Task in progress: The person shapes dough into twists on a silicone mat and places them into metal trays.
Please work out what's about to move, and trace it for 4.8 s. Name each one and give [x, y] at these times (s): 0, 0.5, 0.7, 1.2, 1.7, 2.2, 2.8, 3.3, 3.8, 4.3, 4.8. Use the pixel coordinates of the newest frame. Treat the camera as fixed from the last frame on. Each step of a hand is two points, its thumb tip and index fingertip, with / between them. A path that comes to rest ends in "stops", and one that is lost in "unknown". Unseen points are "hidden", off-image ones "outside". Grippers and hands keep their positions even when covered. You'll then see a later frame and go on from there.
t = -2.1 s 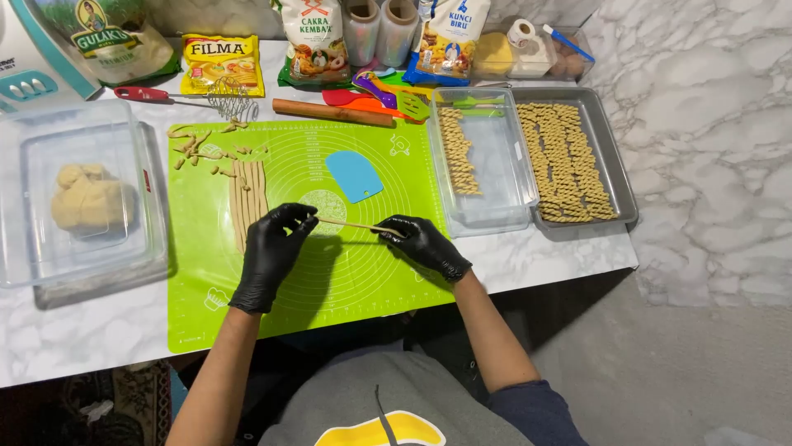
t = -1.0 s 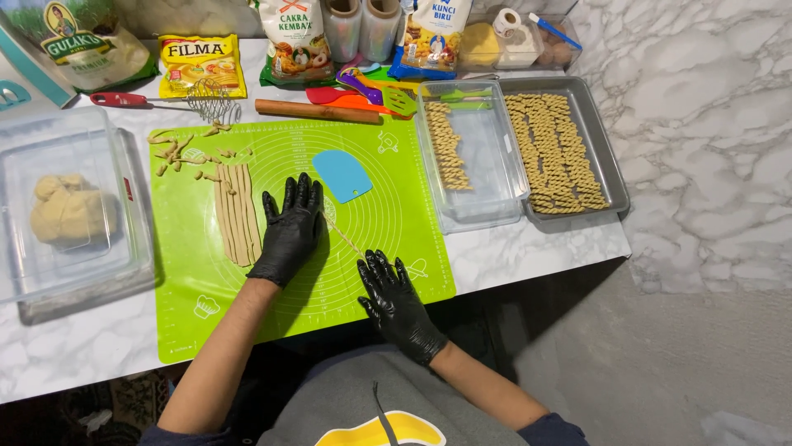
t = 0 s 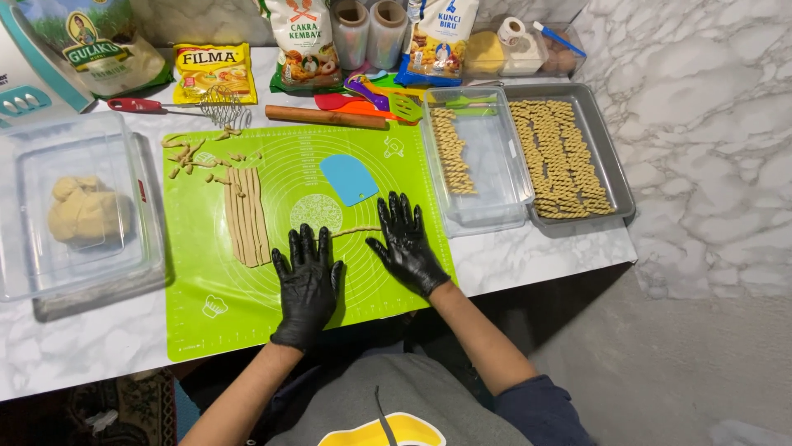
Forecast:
thin dough strip: [355, 230] [353, 242] [352, 237] [373, 207] [365, 219] [365, 204] [364, 210] [367, 206] [369, 203] [365, 202] [352, 220]
left hand: [343, 262]/[327, 229] [321, 226]/[312, 196] [308, 229]/[303, 221] [335, 198]/[331, 194] [368, 211]/[375, 194] [357, 191]/[360, 184] [335, 210]/[347, 215] [345, 215]/[350, 200] [343, 205]/[351, 200] [341, 213]/[344, 198] [329, 227]/[332, 225]
right hand: [364, 240]/[377, 202] [383, 283]/[382, 256] [395, 261]/[395, 251] [410, 200]/[408, 190] [369, 206]/[368, 192] [372, 208]/[377, 180] [393, 196]/[384, 197] [393, 201]/[391, 191] [392, 205]/[389, 188] [391, 200]/[384, 188] [369, 207]/[380, 211]

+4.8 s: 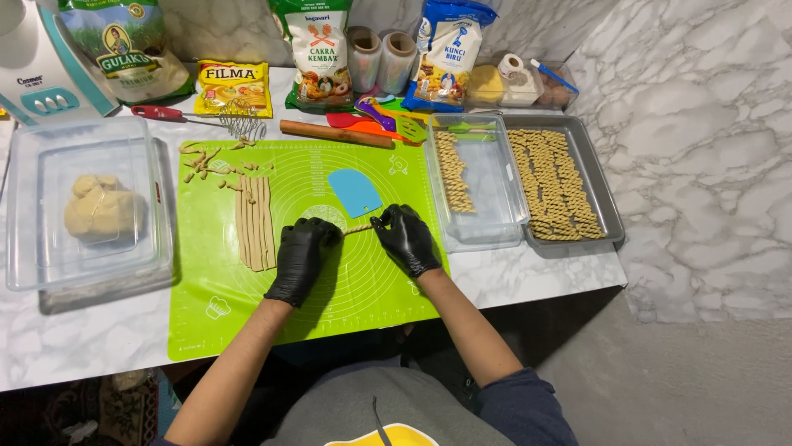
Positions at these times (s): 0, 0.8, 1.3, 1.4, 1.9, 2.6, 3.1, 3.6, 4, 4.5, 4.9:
blue plastic dough scraper: [355, 193] [399, 233] [377, 270] [365, 240] [334, 182] [371, 146] stops
thin dough strip: [358, 229] [358, 234] [358, 235] [345, 234] [354, 234] [354, 234] [361, 234] [364, 235] [461, 212] [474, 207] [470, 209]
left hand: [334, 236]/[338, 234] [332, 240]/[333, 233] [336, 238]/[334, 230] [336, 238]/[335, 231] [330, 228]/[327, 227] [242, 185]/[237, 168] [346, 236]/[343, 232] [343, 249]/[348, 237] [260, 257]/[259, 233] [269, 258]/[268, 237] [257, 253]/[257, 236]
right hand: [373, 219]/[384, 223] [390, 256]/[382, 222] [377, 284]/[378, 270] [368, 245]/[370, 236] [331, 172]/[348, 167] [366, 232]/[372, 205] [374, 235]/[375, 230] [376, 235]/[378, 230] [464, 208]/[465, 199] [477, 207]/[478, 201] [469, 209]/[469, 200]

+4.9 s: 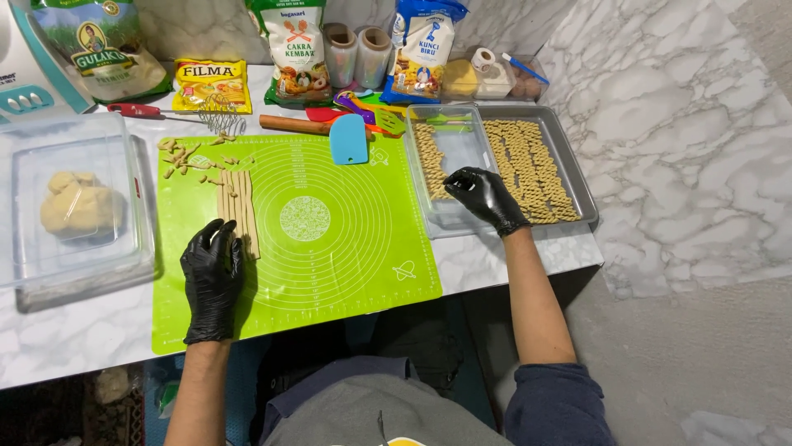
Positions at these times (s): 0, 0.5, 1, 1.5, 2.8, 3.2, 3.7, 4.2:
thin dough strip: [252, 214] [252, 214] [252, 214] [252, 214] [299, 211] [324, 199] [329, 209] [329, 206]
left hand: [235, 242]/[234, 224] [237, 239]/[235, 225] [232, 240]/[231, 223] [230, 194]/[238, 183] [317, 175]/[322, 159] [286, 199]/[286, 193] [324, 245]/[316, 203] [326, 233]/[316, 203]
right hand: [444, 191]/[444, 183] [454, 206]/[457, 196] [435, 205]/[433, 200] [428, 200]/[432, 196] [326, 223]/[327, 170] [348, 201]/[346, 194] [337, 230]/[331, 195] [336, 225]/[333, 188]

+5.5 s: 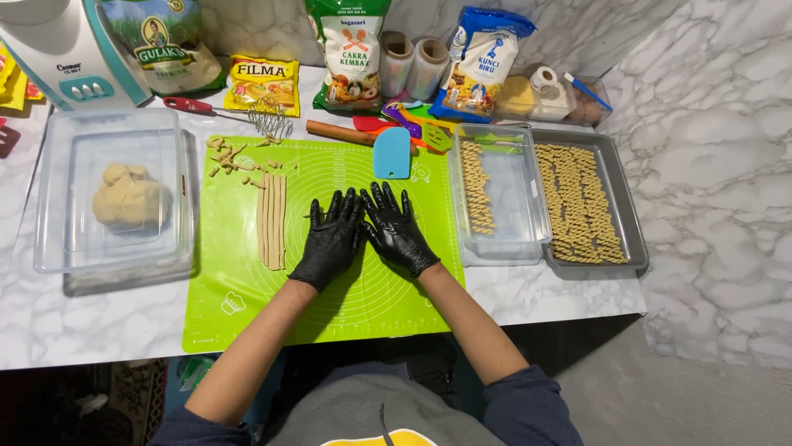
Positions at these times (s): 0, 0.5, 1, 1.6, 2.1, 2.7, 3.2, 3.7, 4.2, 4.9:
thin dough strip: [363, 218] [360, 227] [355, 232] [369, 224] [364, 229] [371, 220] [368, 223] [370, 233] [382, 221] [394, 224]
left hand: [365, 230]/[364, 199] [344, 263]/[336, 228] [331, 217]/[340, 188] [321, 248]/[328, 242] [341, 226]/[338, 193] [319, 227]/[324, 223] [347, 250]/[336, 217] [337, 212]/[336, 192] [340, 217]/[343, 211] [392, 221]/[397, 206]
right hand: [360, 228]/[361, 195] [385, 226]/[387, 192] [369, 298]/[367, 261] [398, 224]/[402, 217] [378, 274]/[387, 237] [408, 223]/[409, 220] [383, 231]/[391, 197] [402, 254]/[399, 240] [425, 228]/[426, 218] [397, 221]/[398, 209]

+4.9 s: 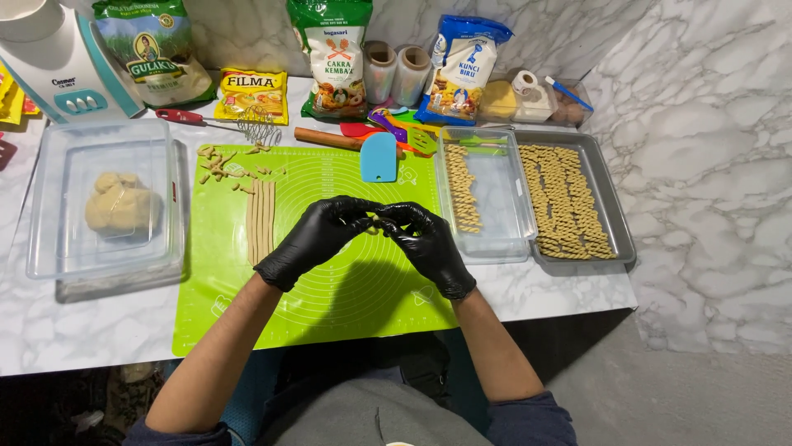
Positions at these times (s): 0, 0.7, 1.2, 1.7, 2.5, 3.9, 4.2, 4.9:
thin dough strip: [375, 223] [368, 228] [371, 232] [368, 228] [357, 226] [360, 224] [363, 224] [384, 246]
left hand: [375, 221]/[380, 207] [349, 229]/[358, 226] [354, 239]/[364, 227] [356, 233]/[361, 221] [343, 238]/[340, 232] [263, 190]/[250, 167] [348, 230]/[350, 228] [368, 252]/[370, 241]
right hand: [379, 221]/[378, 208] [395, 229]/[387, 223] [394, 222]/[388, 212] [390, 223]/[384, 213] [368, 202]/[386, 190] [367, 215]/[374, 186] [373, 224]/[373, 221] [400, 256]/[401, 241]

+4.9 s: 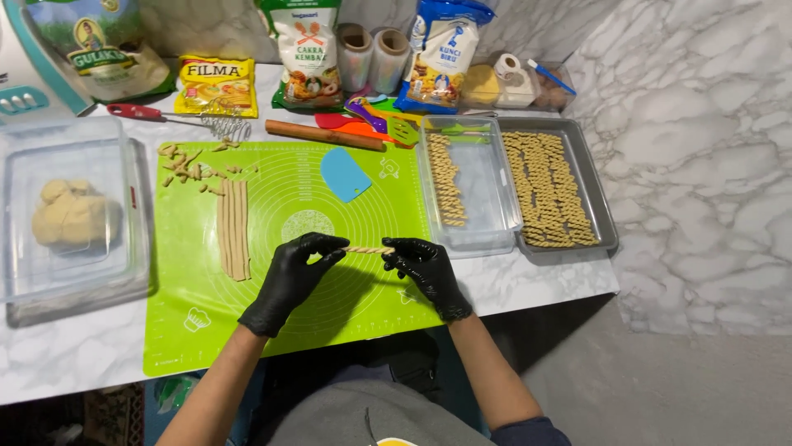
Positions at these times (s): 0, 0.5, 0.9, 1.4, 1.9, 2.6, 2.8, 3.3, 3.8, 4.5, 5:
thin dough strip: [366, 249] [458, 240] [465, 126] [458, 134] stops
thin dough strip: [245, 229] [245, 229] [245, 229] [245, 229] [245, 229] [241, 232] [242, 232] [271, 243] [334, 232] stops
left hand: [350, 255]/[351, 243] [344, 278]/[351, 263] [303, 288]/[315, 266] [301, 285]/[306, 264] [258, 218]/[265, 201] [236, 188]/[234, 180] [239, 185]/[235, 173] [307, 210]/[314, 193] [304, 239]/[297, 233] [317, 254]/[308, 221] [302, 227]/[296, 219]
right hand: [383, 257]/[384, 240] [449, 240]/[450, 225] [478, 130]/[477, 121] [476, 132]/[474, 132] [390, 218]/[384, 212] [418, 283]/[401, 281] [356, 265]/[350, 256] [336, 264]/[339, 218] [367, 232]/[362, 224] [337, 254]/[342, 217] [363, 259]/[367, 246]

